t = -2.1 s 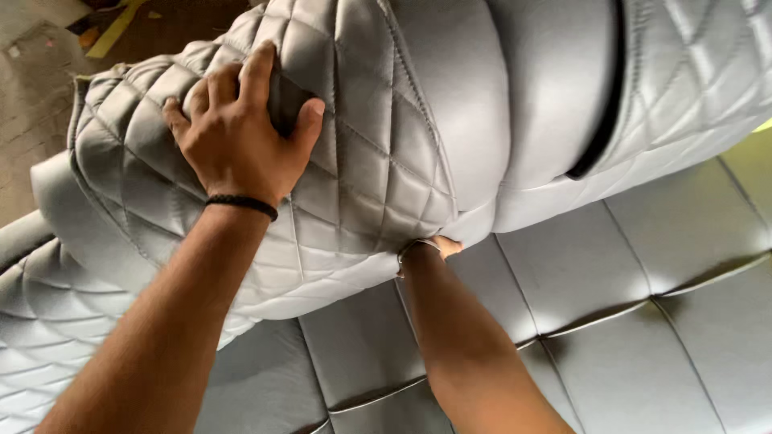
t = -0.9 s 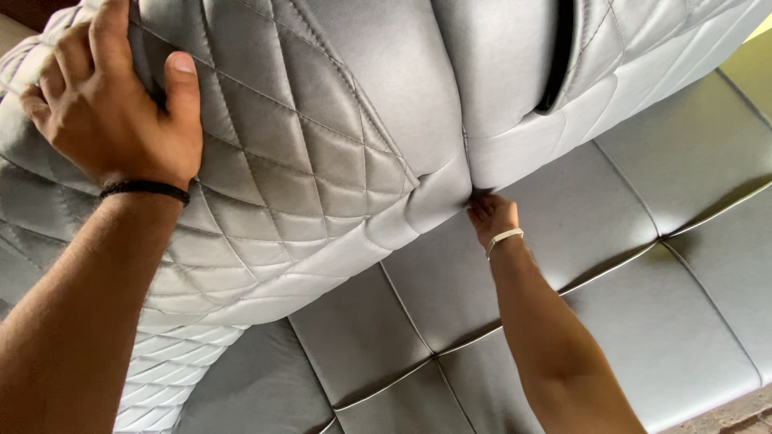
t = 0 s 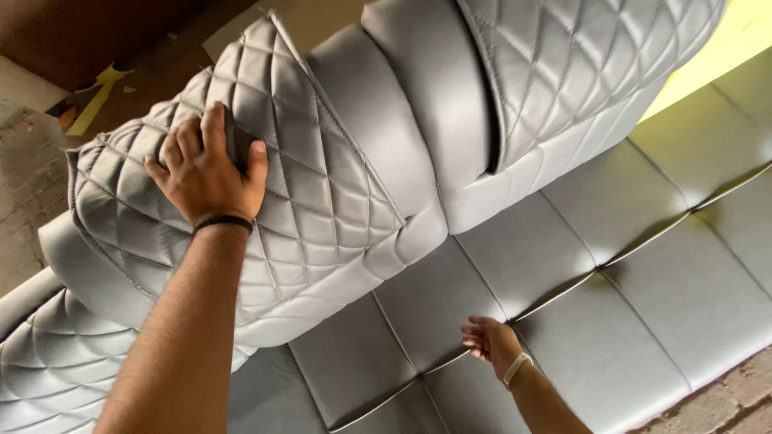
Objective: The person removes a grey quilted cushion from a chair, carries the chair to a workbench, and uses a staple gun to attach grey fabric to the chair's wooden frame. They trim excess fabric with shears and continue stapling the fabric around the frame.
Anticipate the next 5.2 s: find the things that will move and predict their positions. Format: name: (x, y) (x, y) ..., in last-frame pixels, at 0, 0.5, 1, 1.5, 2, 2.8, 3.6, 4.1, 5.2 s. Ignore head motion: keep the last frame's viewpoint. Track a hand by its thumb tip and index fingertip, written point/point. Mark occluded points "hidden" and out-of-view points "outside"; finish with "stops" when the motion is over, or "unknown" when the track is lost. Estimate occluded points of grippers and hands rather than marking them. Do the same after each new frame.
grey quilted backrest cushion with wooden frame: (555, 90) (555, 90) outside outside outside outside (744, 70) (770, 213) (677, 295)
left hand: (261, 141)/(216, 106) (267, 146)/(216, 107) (268, 149)/(218, 109) (268, 150)/(218, 109) (269, 151)/(220, 111) (270, 151)/(221, 110) (267, 151)/(222, 112) (263, 148)/(218, 117) outside/(566, 388)
right hand: (478, 316)/(467, 317) (479, 51)/outside (390, 3)/outside (366, 22)/(375, 22) (357, 16)/(368, 28) (352, 17)/(369, 27) (481, 152)/(479, 124) (649, 296)/(618, 268) outside/(747, 310)

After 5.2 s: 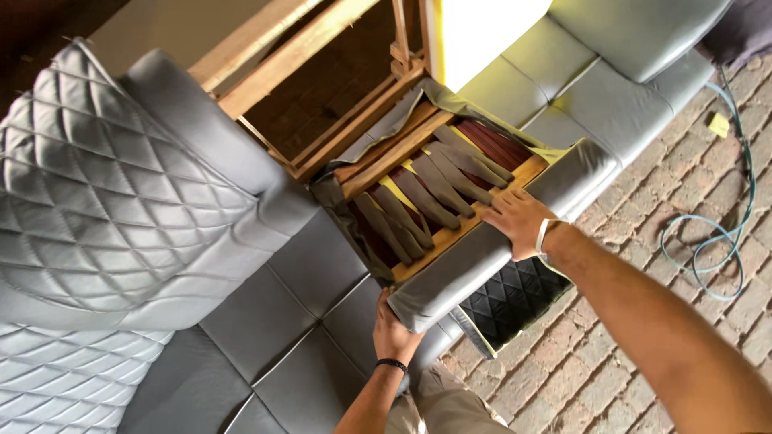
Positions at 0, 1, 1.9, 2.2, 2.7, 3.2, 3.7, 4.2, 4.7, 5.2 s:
grey quilted backrest cushion with wooden frame: (456, 211) (517, 257) outside outside outside outside outside outside hidden hidden
left hand: (424, 317)/(385, 288) (527, 338)/(479, 245) (626, 352)/(639, 347) outside outside outside outside outside outside unknown
right hand: (517, 257)/(477, 209) (490, 352)/(527, 311) outside outside outside outside outside unknown

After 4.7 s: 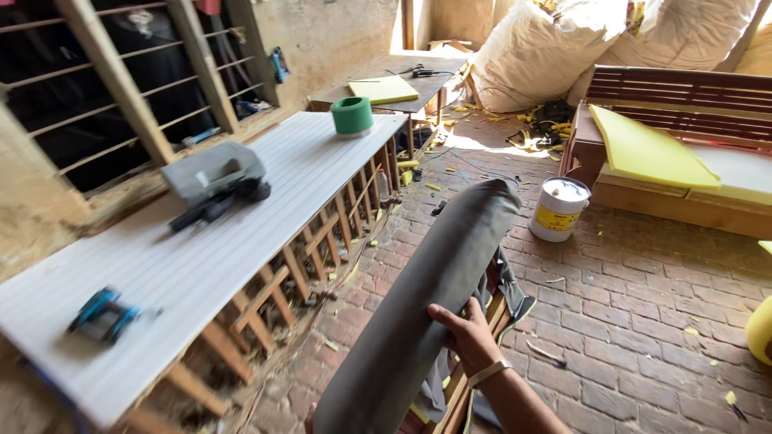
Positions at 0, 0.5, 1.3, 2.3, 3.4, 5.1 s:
grey quilted backrest cushion with wooden frame: (428, 313) (452, 180) (426, 72) (407, 90) stops
left hand: (293, 353)/(320, 340) (372, 178)/(385, 174) (395, 78)/(401, 74) (412, 97)/(412, 98) (413, 87)/(406, 88) (387, 75)/(381, 85)
right hand: (436, 309)/(445, 296) (458, 127)/(460, 128) (438, 23)/(437, 24) (394, 61)/(390, 66) (415, 74)/(413, 76) (421, 48)/(420, 55)

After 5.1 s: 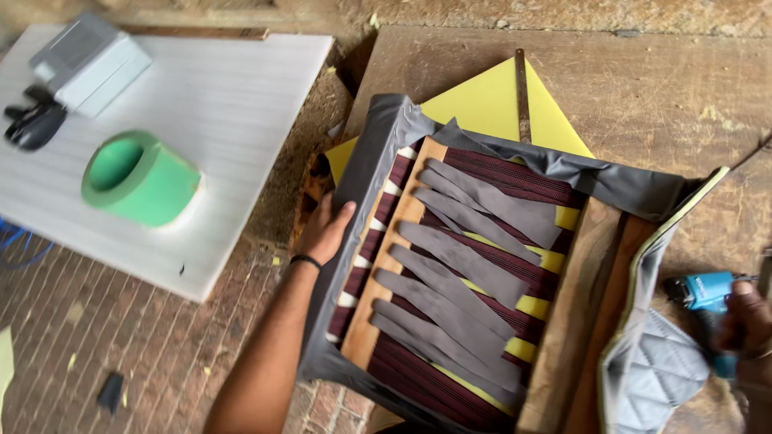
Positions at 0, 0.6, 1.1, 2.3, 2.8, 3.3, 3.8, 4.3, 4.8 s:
grey quilted backrest cushion with wooden frame: (476, 277) (489, 273) (483, 264) (475, 243) (464, 235) (438, 245) (458, 242) stops
large metal shears: (762, 289) (427, 171) (426, 163) (433, 213) (438, 221) (441, 236) (436, 237) (434, 243) (429, 240)
left hand: (351, 203)/(336, 193) (388, 161)/(356, 139) (383, 161)/(353, 143) (365, 196)/(337, 168) (341, 277)/(306, 250) (313, 344)/(295, 298) (273, 313)/(282, 299) (236, 306)/(264, 313) outside/(24, 365)
right hand: outside/(754, 327) (447, 184)/(430, 215) (455, 174)/(437, 204) (419, 249)/(426, 266) (432, 247)/(437, 258) (437, 257)/(445, 266) (432, 256)/(436, 261) (429, 261)/(431, 268) (426, 261)/(429, 268)

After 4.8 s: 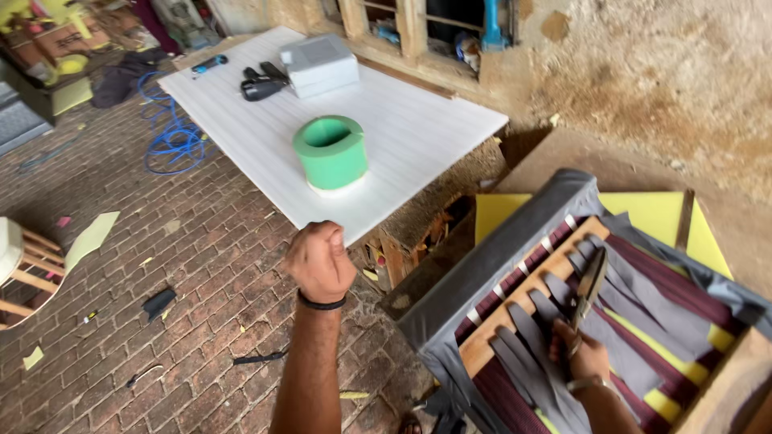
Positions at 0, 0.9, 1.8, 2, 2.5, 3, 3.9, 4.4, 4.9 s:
grey quilted backrest cushion with wooden frame: (585, 319) (607, 336) (606, 343) (602, 349) (584, 361) (586, 356) (696, 218) (722, 269) (687, 291)
large metal shears: (584, 301) (585, 301) (586, 302) (598, 307) outside outside outside stops
left hand: (312, 223)/(321, 222) (450, 291)/(441, 271) (432, 304)/(421, 307) (473, 313)/(442, 270) (467, 313)/(441, 269) (471, 318)/(448, 272) (558, 350)/(566, 374) outside outside
right hand: (559, 323)/(554, 331) (557, 323)/(555, 330) (557, 321)/(555, 330) (563, 327)/(561, 338) outside outside outside (717, 293)/(744, 207) outside

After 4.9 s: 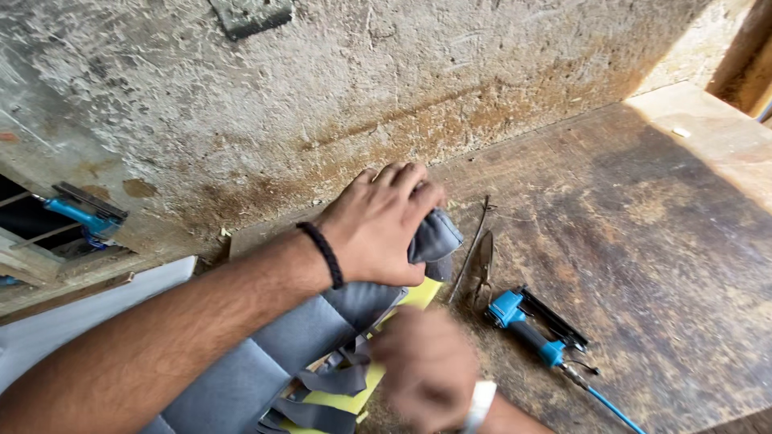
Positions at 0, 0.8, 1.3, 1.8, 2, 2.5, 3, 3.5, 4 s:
grey quilted backrest cushion with wooden frame: (302, 338) (239, 294) (246, 302) (251, 291) (252, 291) (217, 306) (202, 318) (222, 310) (226, 313)
blue pneumatic staple gun: (533, 327) (533, 327) (533, 327) (533, 327) (531, 324) (449, 264) (398, 235) (411, 314) (440, 359)
left hand: (416, 263)/(427, 195) (319, 201)/(335, 190) (319, 216)/(314, 218) (330, 193)/(327, 121) (330, 193)/(329, 122) (329, 200)/(338, 129) (318, 216)/(342, 135) (241, 240)/(229, 181) (186, 242)/(143, 234)
right hand: (386, 379)/(396, 383) (343, 233)/(347, 223) (354, 216)/(341, 235) (408, 275)/(413, 260) (514, 344)/(527, 323) (438, 295)/(441, 278) (371, 259)/(375, 238) (404, 339)/(406, 312) (312, 304)/(312, 292)

